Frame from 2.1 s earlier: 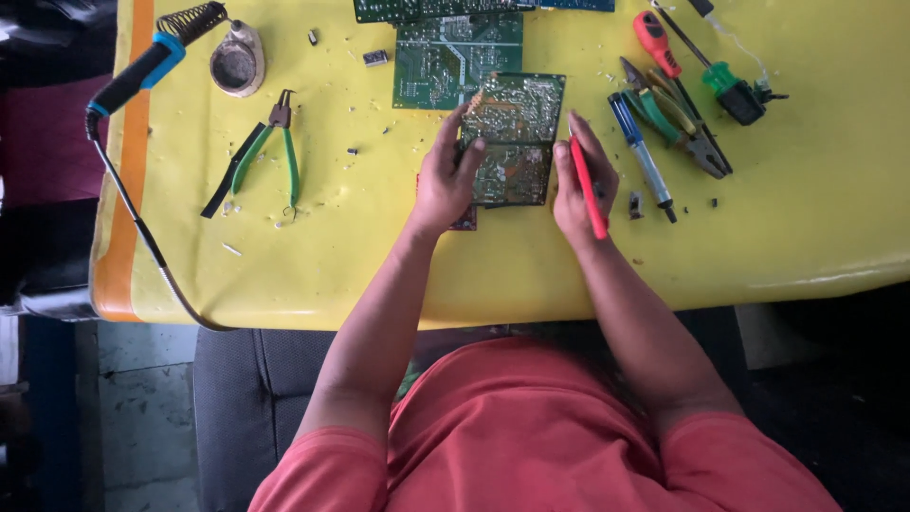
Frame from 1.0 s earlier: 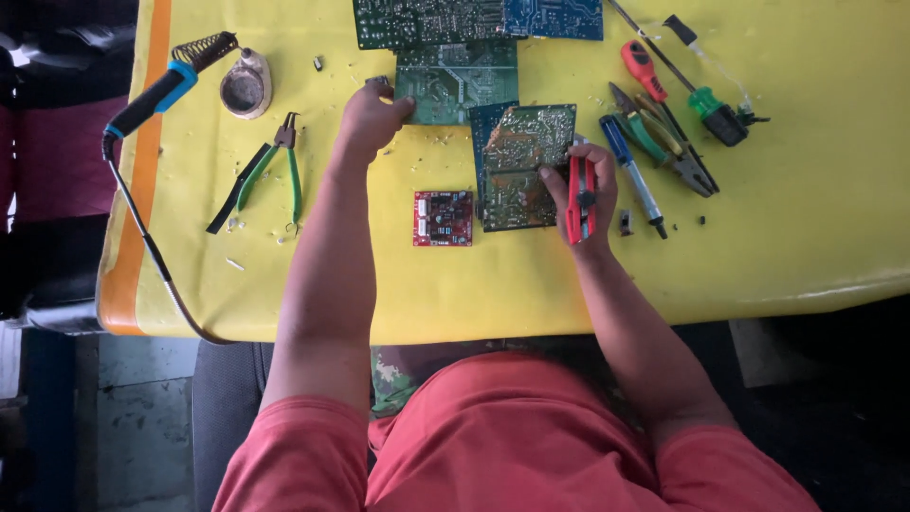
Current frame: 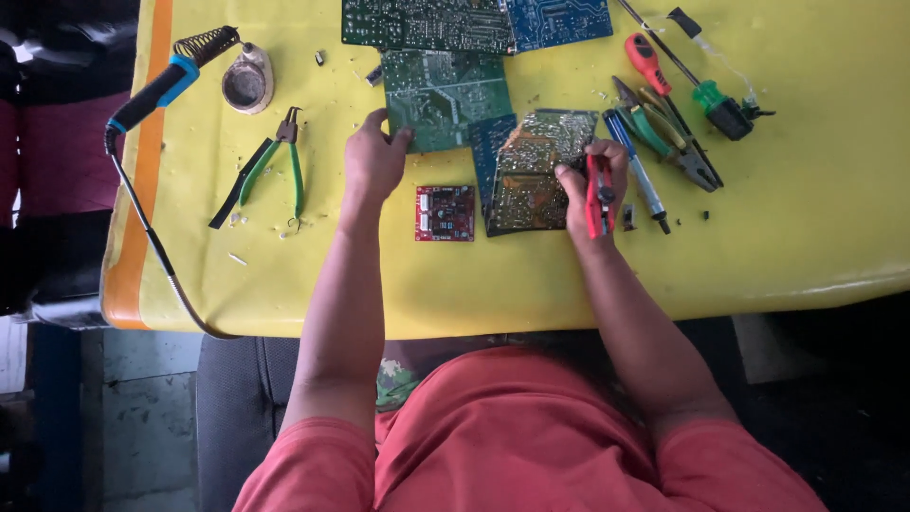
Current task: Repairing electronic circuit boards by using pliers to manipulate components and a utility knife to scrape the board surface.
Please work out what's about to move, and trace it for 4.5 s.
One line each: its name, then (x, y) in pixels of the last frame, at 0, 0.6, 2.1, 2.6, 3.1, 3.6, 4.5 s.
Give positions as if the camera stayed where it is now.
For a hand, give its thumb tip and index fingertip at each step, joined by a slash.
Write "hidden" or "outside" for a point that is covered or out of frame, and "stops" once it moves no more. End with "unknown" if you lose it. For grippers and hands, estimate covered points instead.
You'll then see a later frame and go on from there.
red utility knife: (597, 193) (602, 192) (603, 191) (607, 195) (607, 195) (608, 193) (549, 215)
green-brown circuit board with broken corner: (540, 171) (542, 169) (543, 165) (543, 172) (544, 172) (539, 170) (508, 165)
medium green circuit board: (448, 98) (425, 102) stops
blue circuit board: (559, 20) (559, 20) (559, 20) (505, 118) (491, 75) (491, 86) (491, 86)
left hand: (406, 130)/(386, 111) (512, 64)/(488, 42) (495, 177)/(484, 160) (486, 108)/(453, 102) (452, 92)/(438, 78) (513, 179)/(502, 153) (490, 176)/(452, 125)
right hand: (558, 164)/(590, 152) (568, 172)/(593, 155) (566, 159)/(596, 151) (569, 172)/(595, 158) (569, 171)/(594, 158) (561, 164)/(590, 150) (506, 198)/(508, 176)

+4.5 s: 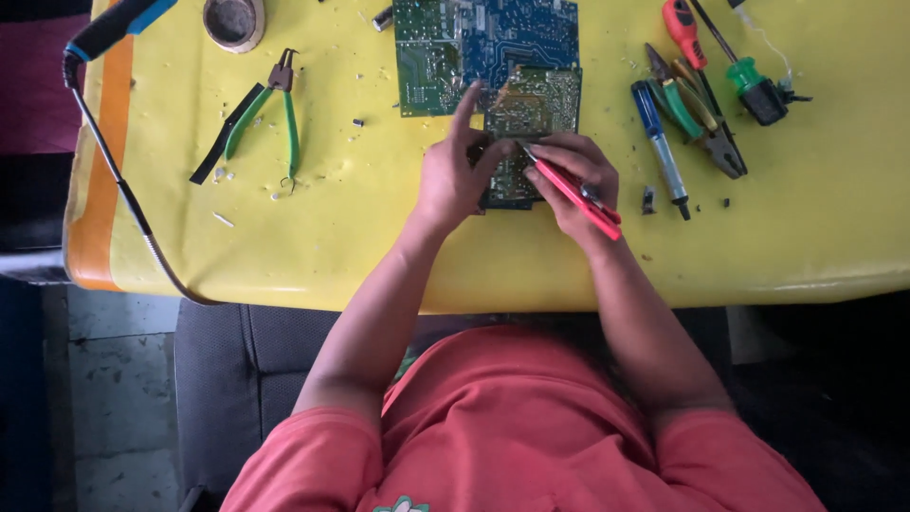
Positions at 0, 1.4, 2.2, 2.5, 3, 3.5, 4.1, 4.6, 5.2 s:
red utility knife: (574, 193) (571, 214) (577, 213) (574, 216) (566, 218) (565, 221) (563, 220) (574, 217) (563, 212)
left hand: (511, 145)/(473, 84) (514, 209)/(491, 121) stops
right hand: (528, 171)/(534, 148) (527, 185)/(519, 173) (530, 187)/(518, 179) (528, 189)/(516, 179) (527, 183)/(517, 175) (527, 186)/(516, 178) (530, 182)/(516, 175) (524, 192)/(517, 184) (527, 178)/(517, 166)

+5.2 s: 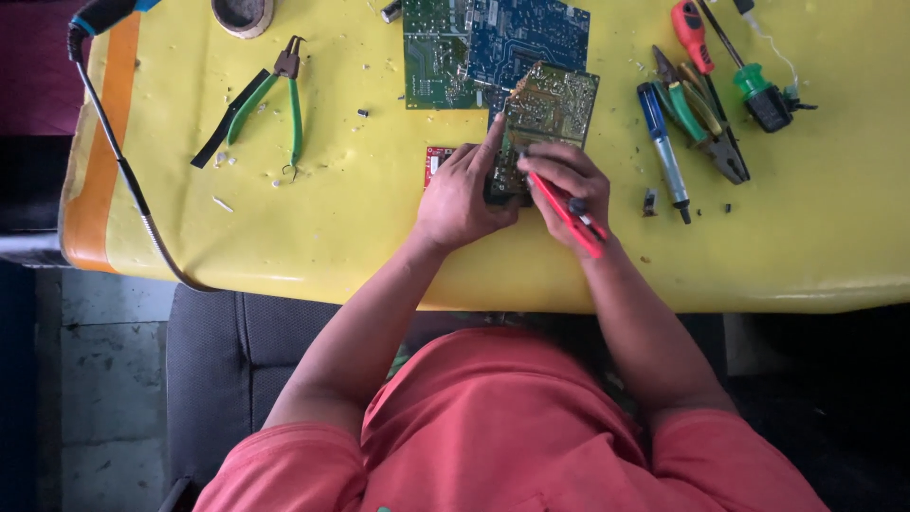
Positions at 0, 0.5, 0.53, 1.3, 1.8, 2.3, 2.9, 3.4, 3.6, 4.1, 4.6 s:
red utility knife: (566, 212) (581, 211) (579, 212) (587, 203) (606, 192) (612, 174) (610, 168) (616, 165) (602, 172) (621, 163) (606, 166)
right hand: (531, 176)/(522, 163) (530, 183)/(524, 173) (530, 181)/(524, 170) (545, 168)/(541, 158) (558, 163)/(555, 153) (545, 171)/(548, 157) (548, 170)/(548, 159) (549, 171)/(552, 158) (540, 176)/(541, 161) (557, 164)/(555, 155) (541, 177)/(540, 165)

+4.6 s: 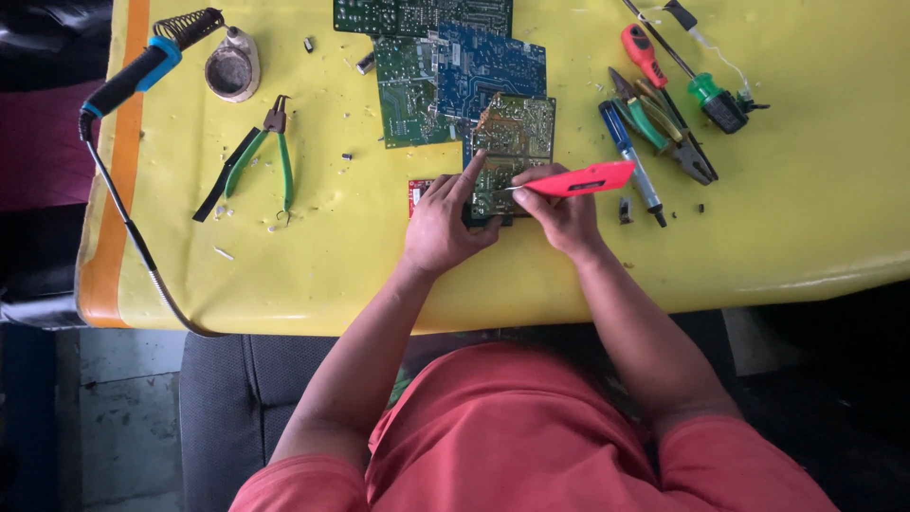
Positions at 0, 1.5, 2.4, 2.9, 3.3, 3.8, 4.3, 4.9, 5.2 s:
red utility knife: (574, 181) (599, 174) (588, 177) (576, 183) (576, 180) (578, 177) (591, 172) (567, 188) (591, 174)
right hand: (514, 197)/(513, 186) (542, 171)/(541, 167) (524, 183)/(528, 172) (512, 191)/(516, 177) (513, 190)/(518, 177) (513, 189)/(518, 177) (530, 169)/(534, 156) (505, 198)/(512, 179) (527, 177)/(532, 165)

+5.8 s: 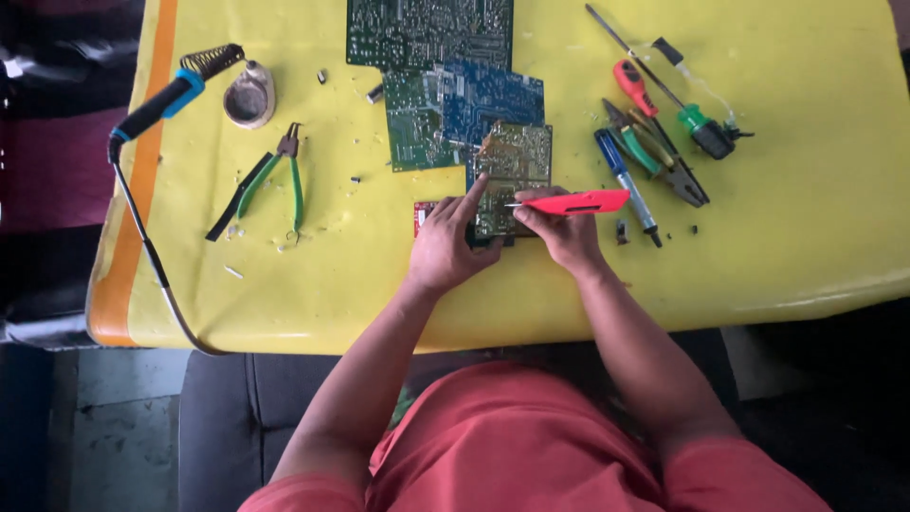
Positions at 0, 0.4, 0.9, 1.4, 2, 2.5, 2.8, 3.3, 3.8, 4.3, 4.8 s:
red utility knife: (572, 203) (570, 202) (568, 202) (577, 193) (590, 190) (588, 193) (585, 190) (583, 189) (572, 208) (589, 198) (590, 190)
right hand: (511, 214)/(517, 199) (508, 217)/(513, 201) (511, 215)/(515, 201) (518, 206)/(523, 192) (532, 195)/(535, 182) (525, 201)/(528, 189) (526, 196)/(530, 182) (524, 202)/(528, 188) (515, 232)/(518, 216) (533, 218)/(535, 202) (533, 209)/(535, 196)

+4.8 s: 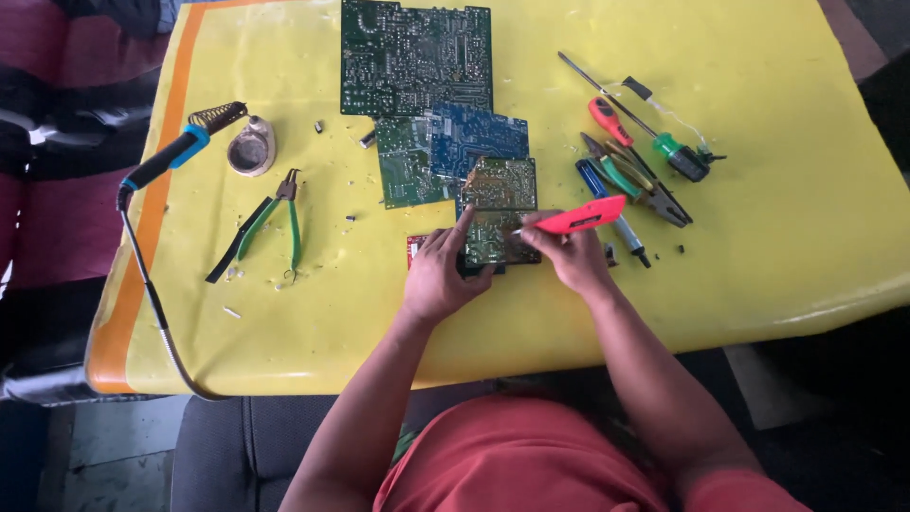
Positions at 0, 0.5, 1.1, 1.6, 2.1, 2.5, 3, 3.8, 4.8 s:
red utility knife: (574, 218) (587, 216) (568, 231) stops
right hand: (521, 238)/(523, 226) (533, 226)/(535, 217) (510, 252)/(511, 241) (509, 252)/(510, 238) (510, 253)/(513, 238) (504, 257)/(508, 242) (508, 252)/(511, 239) stops

